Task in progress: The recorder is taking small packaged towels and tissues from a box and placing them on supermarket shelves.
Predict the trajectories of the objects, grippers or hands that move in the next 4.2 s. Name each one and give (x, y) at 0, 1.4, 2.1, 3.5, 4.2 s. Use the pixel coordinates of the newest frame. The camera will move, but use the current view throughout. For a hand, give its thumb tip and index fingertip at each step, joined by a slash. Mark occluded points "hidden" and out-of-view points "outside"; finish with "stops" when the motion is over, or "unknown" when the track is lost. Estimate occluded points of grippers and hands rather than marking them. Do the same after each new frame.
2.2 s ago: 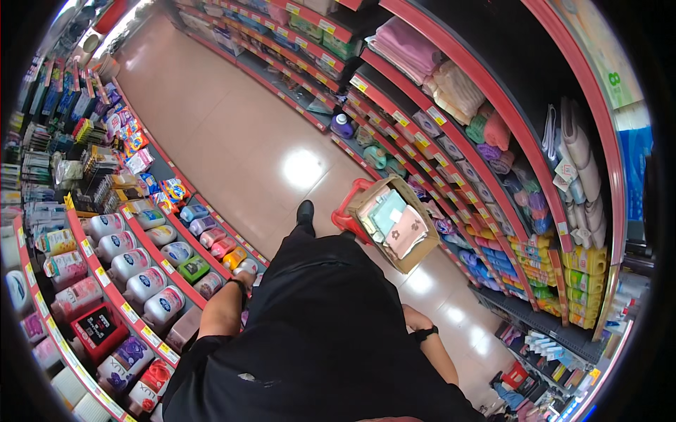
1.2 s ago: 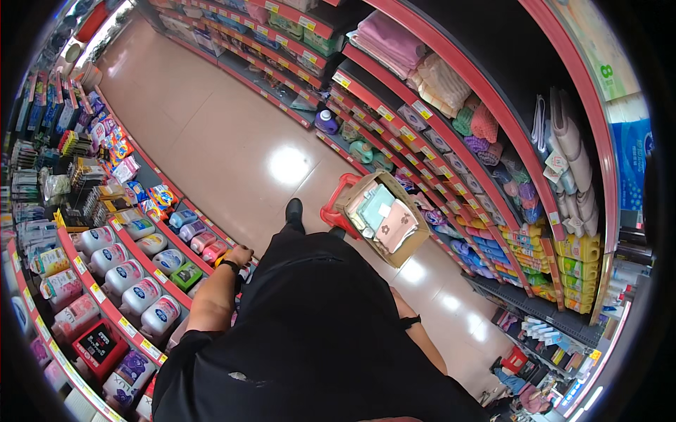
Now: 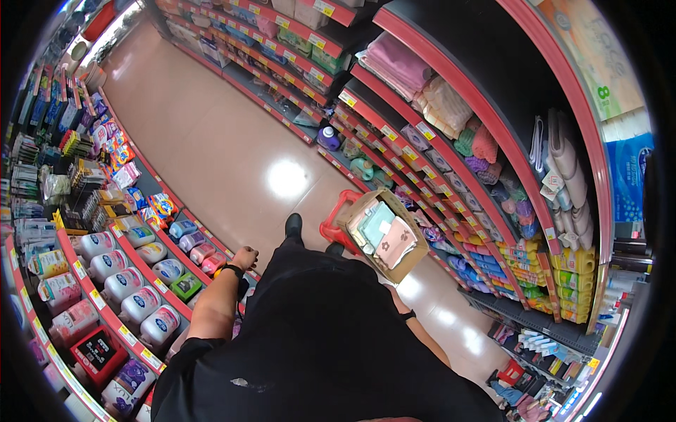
pink bear-print folded towel: (396, 242) (396, 242) (395, 242) (433, 247) (449, 247)
left hand: (256, 252)/(256, 255) (277, 224)/(273, 225) (280, 226)/(276, 226) (398, 206)/(397, 238) (414, 230)/(418, 216)
right hand: (374, 289)/(374, 289) (375, 282)/(371, 282) (376, 249)/(371, 248) (426, 262)/(422, 247) (426, 268)/(426, 253)

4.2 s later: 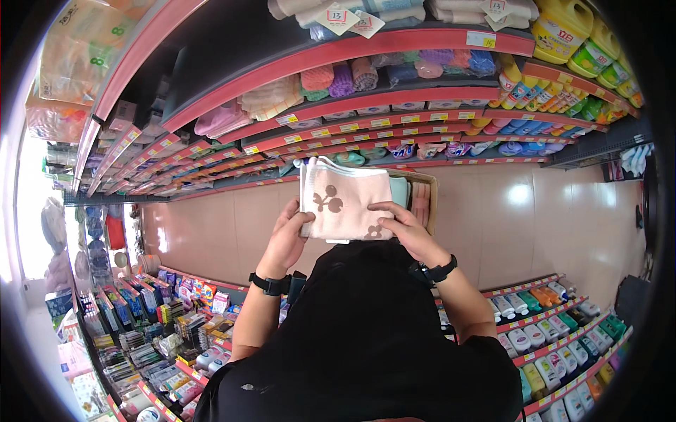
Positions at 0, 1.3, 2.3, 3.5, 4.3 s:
pink bear-print folded towel: (345, 202) (356, 210) (354, 232) (334, 179) (238, 73)
left hand: (311, 214)/(315, 196) (314, 205)/(328, 202) (321, 228)/(318, 214) (295, 190)/(303, 171) (195, 58)/(204, 39)
right hand: (381, 224)/(370, 211) (396, 205)/(376, 201) (389, 237)/(381, 213) (365, 198)/(369, 181) (248, 109)/(265, 79)

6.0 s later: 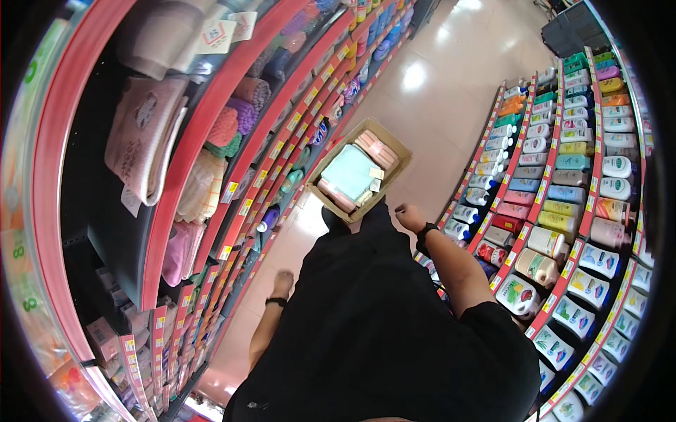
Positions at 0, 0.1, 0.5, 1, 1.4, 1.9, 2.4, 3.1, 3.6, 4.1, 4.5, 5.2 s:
plain light blue folded towel: (350, 172) (350, 172) (350, 172) (354, 170) (354, 171) (352, 178) (351, 174) (349, 164) (363, 180) (334, 186) (216, 199) (130, 150)
left hand: (287, 279)/(285, 277) (293, 294)/(293, 293) (294, 265)/(296, 265) (333, 275)/(332, 273) (342, 306)/(341, 306) (346, 273)/(345, 271) (347, 289)/(346, 287) (340, 274)/(342, 273) (330, 208)/(336, 196) (332, 207)/(312, 193) (250, 238)/(227, 218) (121, 179)/(108, 164)
right hand: (397, 213)/(396, 210) (404, 215)/(402, 214) (383, 187)/(381, 185) (369, 180)/(375, 169) (365, 180)/(373, 183) (370, 183)/(375, 176) (368, 179)/(373, 174) (358, 166)/(352, 166) (392, 181)/(368, 174) (374, 168)/(350, 138) (319, 151)/(275, 118) (149, 90)/(128, 76)

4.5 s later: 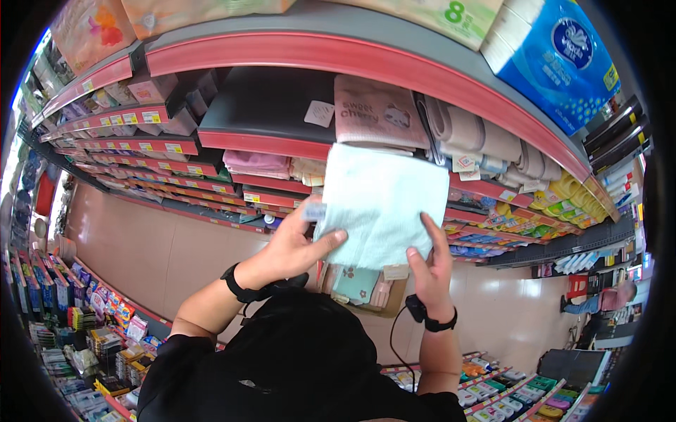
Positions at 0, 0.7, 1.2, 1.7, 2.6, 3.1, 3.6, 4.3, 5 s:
plain light blue folded towel: (382, 207) (366, 110) (368, 117) (373, 120) (380, 119) stops
left hand: (341, 234)/(344, 210) (340, 106)/(338, 83) (352, 116)/(346, 84) (357, 122)/(363, 95) (329, 165)/(334, 145) (239, 279)/(239, 277) (304, 266)/(304, 264) (224, 332)/(223, 334) (257, 317)/(254, 316)
right hand: (412, 251)/(422, 215) (407, 112)/(412, 89) (406, 123)/(407, 111) (404, 127)/(411, 109) (380, 197)/(383, 187) (357, 338)/(356, 337) (365, 295)/(367, 295) (353, 292)/(351, 294) (369, 292)/(365, 288)

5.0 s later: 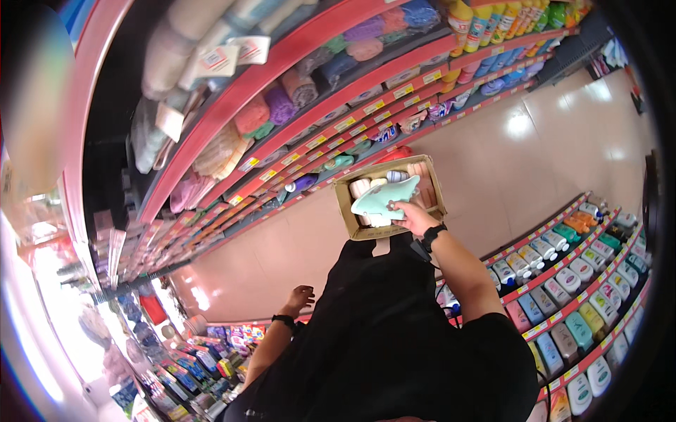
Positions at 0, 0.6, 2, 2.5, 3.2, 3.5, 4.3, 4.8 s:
mint flower-print folded towel: (384, 196) (333, 221) (140, 144) (155, 120) (139, 132) stops
left hand: (311, 287)/(313, 286) (291, 227)/(314, 219) (115, 132)/(107, 118) (123, 95)/(114, 82) (270, 220)/(270, 212) (297, 269)/(296, 268) (301, 268)/(303, 267) (306, 300)/(308, 299)
right hand: (396, 206)/(392, 203) (373, 240)/(358, 214) (168, 192)/(141, 132) (173, 164)/(166, 109) (379, 219)/(377, 212) (403, 230)/(402, 225) (403, 214)/(406, 215) (411, 207)/(415, 203)

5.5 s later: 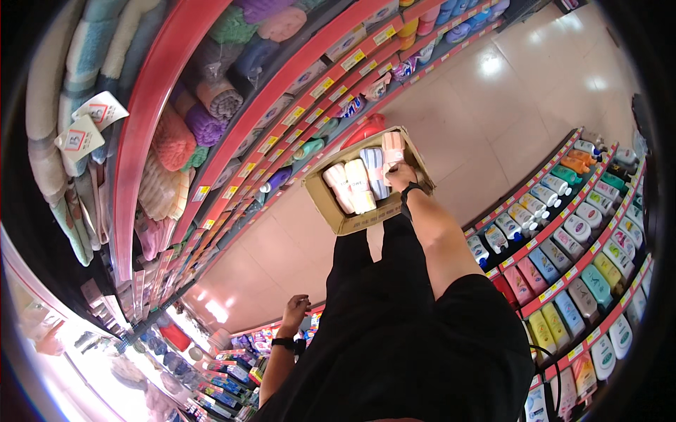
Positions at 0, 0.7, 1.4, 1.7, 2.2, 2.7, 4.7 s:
peach striped rolled towel: (393, 154) (309, 214) (278, 234) (296, 220) (262, 198) (188, 171) (227, 44)
left hand: (307, 297)/(308, 294) (305, 246)/(306, 224) (257, 283)/(286, 250) (267, 279)/(264, 251) (237, 320)/(198, 275) (159, 303)/(121, 284) (290, 286)/(293, 289)
right hand: (389, 175)/(391, 171) (347, 251)/(342, 243) (312, 288)/(298, 254) (315, 276)/(302, 246) (252, 290)/(234, 252) (166, 300)/(123, 271) (395, 259)/(395, 255)

